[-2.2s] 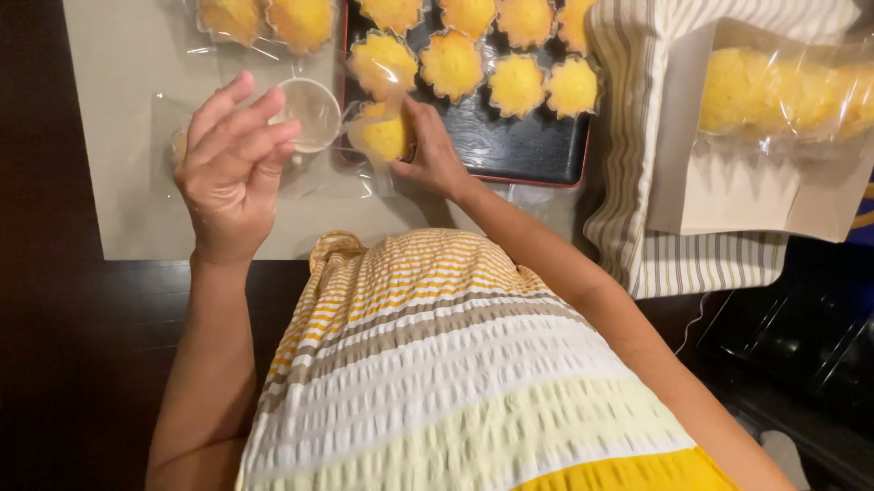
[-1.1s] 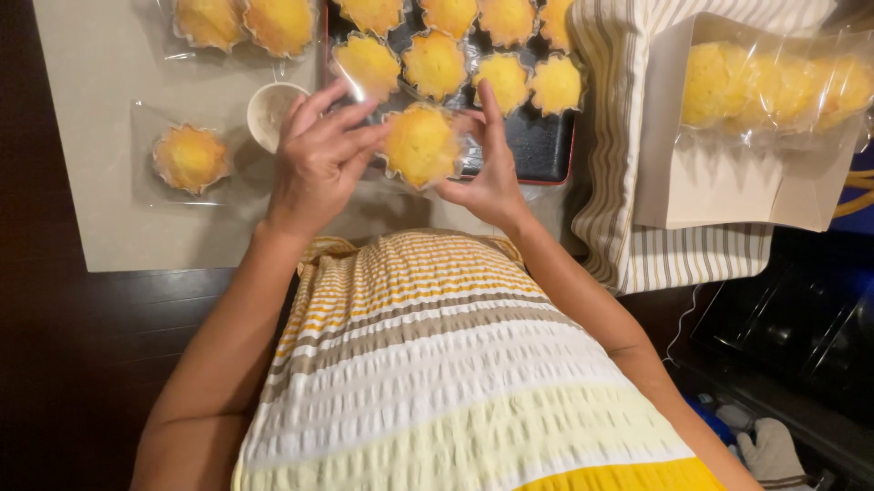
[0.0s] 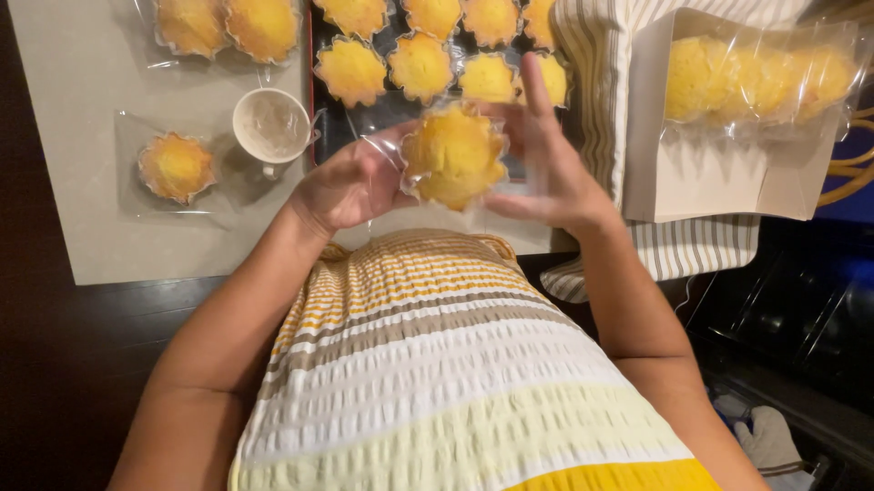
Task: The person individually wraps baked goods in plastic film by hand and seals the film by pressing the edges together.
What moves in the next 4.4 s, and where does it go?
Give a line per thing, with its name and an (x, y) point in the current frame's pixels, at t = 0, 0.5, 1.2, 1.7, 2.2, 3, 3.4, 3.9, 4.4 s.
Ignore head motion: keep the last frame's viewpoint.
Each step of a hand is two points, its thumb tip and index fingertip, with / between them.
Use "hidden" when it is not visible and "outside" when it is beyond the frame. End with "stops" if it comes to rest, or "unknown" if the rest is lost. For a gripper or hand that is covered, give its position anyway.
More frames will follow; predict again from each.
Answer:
yellow fluted cupcake: (453, 157) (438, 193) (397, 167) (323, 144) hidden hidden (189, 77) stops
clear plastic bag: (451, 164) (438, 193) (397, 163) (317, 122) hidden hidden (182, 70) stops
clear plastic bag: hidden hidden hidden hidden (512, 200) (515, 191) (502, 189) (460, 173) (471, 159)
left hand: (375, 162)/(430, 123) (320, 176)/(420, 155) (263, 186)/(399, 70) (283, 81)/(303, 69) unknown
right hand: (484, 202)/(537, 64) (490, 216)/(524, 65) (472, 164)/(466, 150) (364, 52)/(362, 34) (510, 223)/(520, 207) (484, 221)/(490, 218) (484, 231)/(486, 213) (516, 174)/(513, 164) (500, 161)/(505, 148)

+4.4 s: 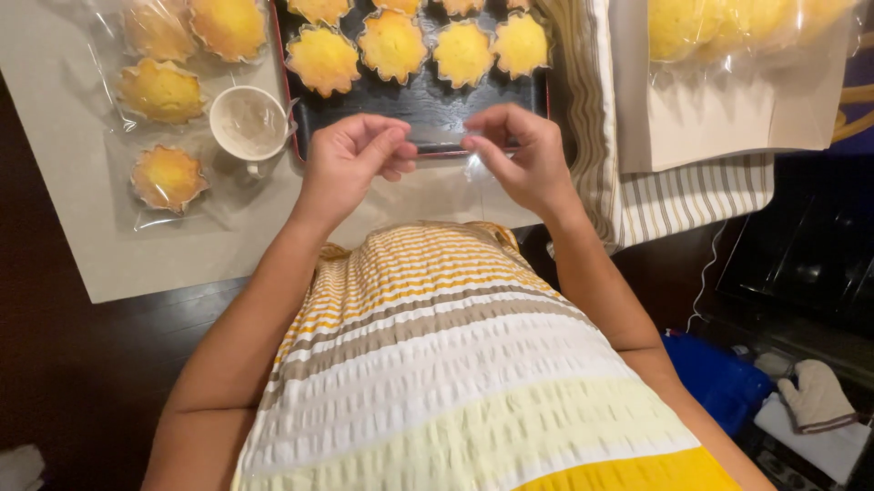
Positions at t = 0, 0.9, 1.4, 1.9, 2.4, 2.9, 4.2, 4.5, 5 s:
yellow fluted cupcake: (322, 60) (322, 60) (322, 60) (322, 60) (316, 72) (348, 109) (390, 210) (363, 195) (372, 191)
clear plastic bag: (437, 147) (423, 157) (435, 160) (229, 152) (181, 150) (288, 130) (405, 215) (376, 192) (357, 162)
left hand: (398, 134)/(404, 133) (470, 259)/(467, 212) (402, 168)/(406, 160) (160, 189)/(161, 166) (142, 197)/(135, 180) (238, 151)/(228, 128) (300, 202)/(401, 167) (268, 205)/(360, 152) (176, 238)/(317, 139)
right hand: (466, 145)/(468, 131) (423, 220)/(398, 170) (447, 223)/(422, 185) (348, 115)/(338, 33) (314, 104)/(302, 9) (357, 156)/(354, 25) (438, 271)/(423, 70) (438, 155)/(439, 51) (415, 132)/(411, 137)

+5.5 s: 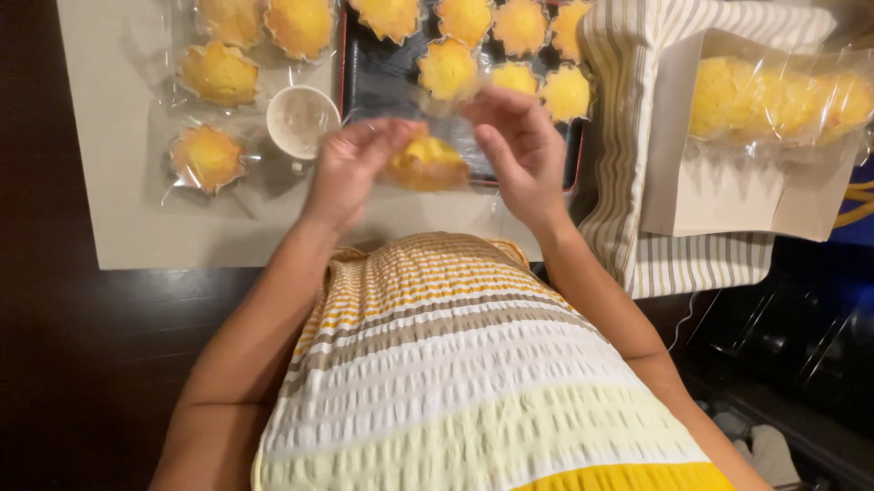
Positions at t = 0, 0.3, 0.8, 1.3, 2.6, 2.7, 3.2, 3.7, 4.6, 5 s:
yellow fluted cupcake: (426, 161) (300, 16) (315, 55) stops
yellow fluted cupcake: (448, 68) (448, 68) (448, 68) (448, 68) (448, 68) (448, 68) (448, 68) (448, 68) (451, 82) (463, 107)
clear plastic bag: (430, 136) (296, 18) (306, 42) (312, 49) stops
clear plastic bag: hidden (519, 211) (519, 211) (532, 210) (531, 179) (516, 184) (489, 157) (505, 200) (387, 106) (401, 108)
left hand: (397, 133)/(407, 129) outside (274, 24)/(262, 1) (465, 171)/(462, 153) (508, 181)/(508, 176) (508, 175)/(511, 177) (543, 224)/(555, 210) (492, 225)/(507, 205) (355, 148)/(350, 127) (369, 141)/(366, 122)
right hand: (482, 129)/(487, 105) (529, 187)/(531, 170) (526, 243)/(548, 214) (527, 236)/(532, 233) (529, 200)/(549, 174) (507, 214)/(525, 177) (492, 210)/(489, 172) (489, 230)/(478, 208) (456, 115)/(495, 34) (467, 147)/(530, 53)

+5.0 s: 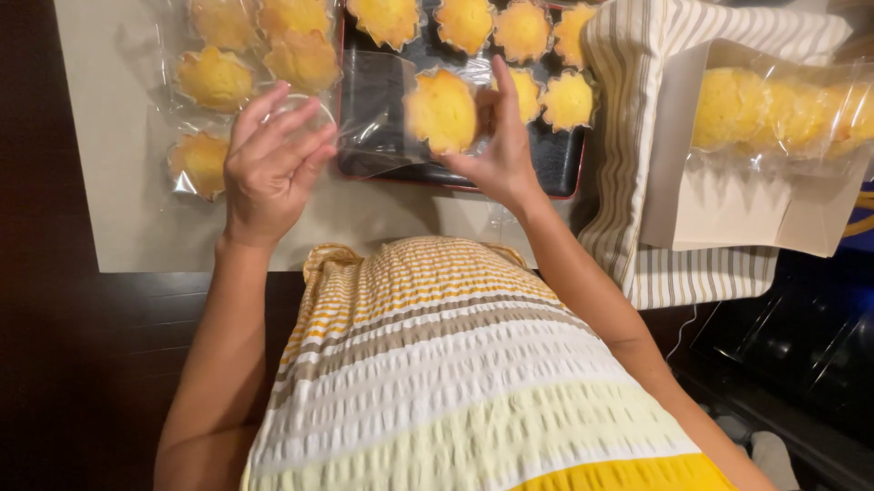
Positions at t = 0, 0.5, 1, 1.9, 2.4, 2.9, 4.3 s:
yellow fluted cupcake: (442, 112) (438, 153) (438, 167) (449, 205) (408, 187) (435, 195) (362, 213)
clear plastic bag: (371, 113) (405, 148) (432, 174) (433, 188) (419, 178) (438, 188) (365, 205)
left hand: (333, 147)/(329, 128) (370, 161)/(371, 141) (410, 195)/(414, 178) (359, 200)/(444, 171) (312, 177)/(422, 142) (284, 180)/(430, 141) (329, 194)/(321, 193)
right hand: (440, 152)/(500, 59) (450, 189)/(495, 80) (452, 210)/(490, 88) (481, 233)/(517, 101) (514, 183)/(503, 141) (514, 160)/(510, 164) (445, 158)/(434, 150)

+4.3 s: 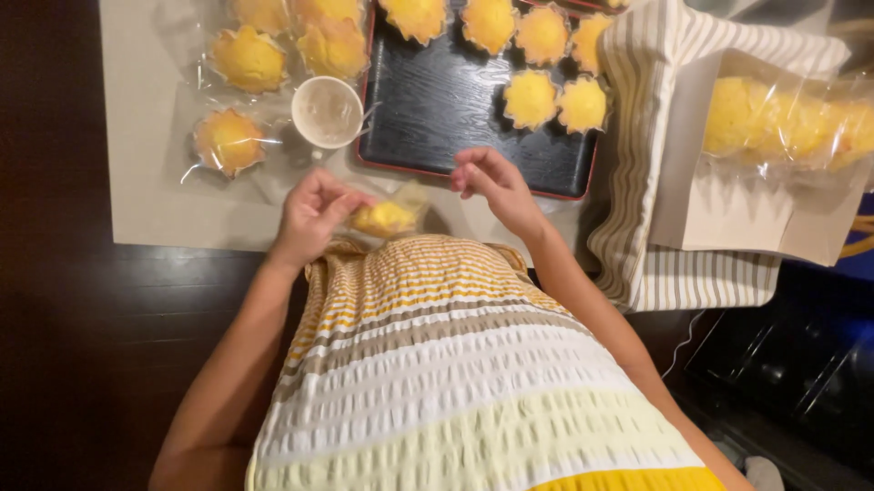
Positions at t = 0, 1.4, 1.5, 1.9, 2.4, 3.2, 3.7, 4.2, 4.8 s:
yellow fluted cupcake: (384, 217) (325, 105) stops
clear plastic bag: (386, 209) (321, 98) stops
clear plastic bag: hidden (541, 224) (541, 224) (545, 222) (551, 211) (540, 171) (538, 179) (557, 213) (580, 186)
left hand: (353, 196)/(345, 195) (262, 75)/(214, 25) (287, 79)/(246, 33) (497, 223)/(496, 204) (519, 200)/(526, 192) (505, 179)/(508, 171) (512, 191)/(517, 189) (486, 227)/(560, 191) (558, 192)/(568, 181)
right hand: (469, 167)/(457, 159) (531, 240)/(538, 225) (532, 256)/(550, 231) (545, 245)/(552, 245) (594, 233)/(622, 211) (571, 183)/(595, 184) (537, 202)/(570, 150) (548, 215)/(573, 179) (543, 221)/(539, 199)

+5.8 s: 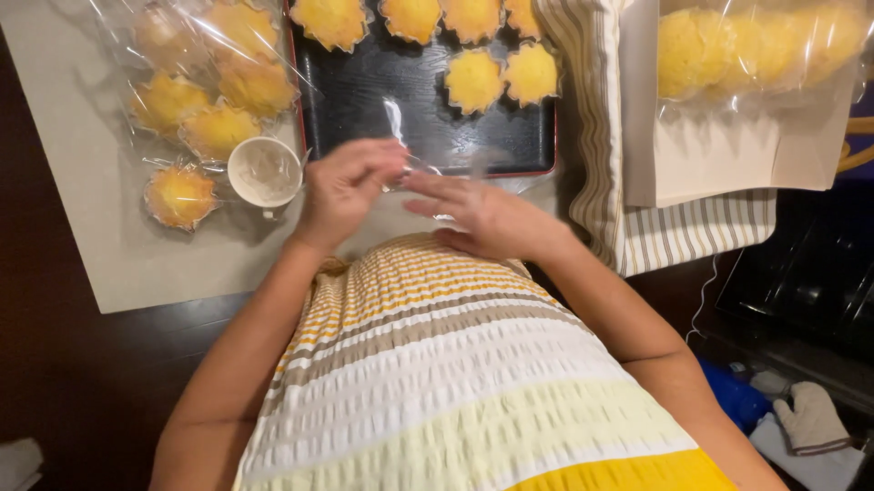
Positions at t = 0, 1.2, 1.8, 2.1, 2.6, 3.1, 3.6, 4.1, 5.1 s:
yellow fluted cupcake: (472, 80) (451, 100) (424, 148) (432, 147) (453, 162) (513, 208) (560, 221) (555, 201) (514, 189)
clear plastic bag: (430, 161) (368, 115) (400, 146) (411, 145) (441, 163) (500, 199) (558, 215) (550, 190) (515, 187)
left hand: (394, 170)/(398, 164) (345, 126)/(343, 114) (380, 139)/(378, 127) (384, 146)/(385, 135) (399, 131)/(371, 78) (471, 175)/(502, 188) (526, 162)/(569, 195) (527, 153)/(570, 173) (504, 158)/(522, 174)
right hand: (441, 233)/(413, 197) (456, 136)/(509, 50) (440, 181)/(477, 68) (444, 182)/(482, 77) (471, 197)/(519, 98) (530, 244)/(593, 145) (570, 261)/(659, 186) (590, 231)/(598, 209) (583, 207)/(549, 198)

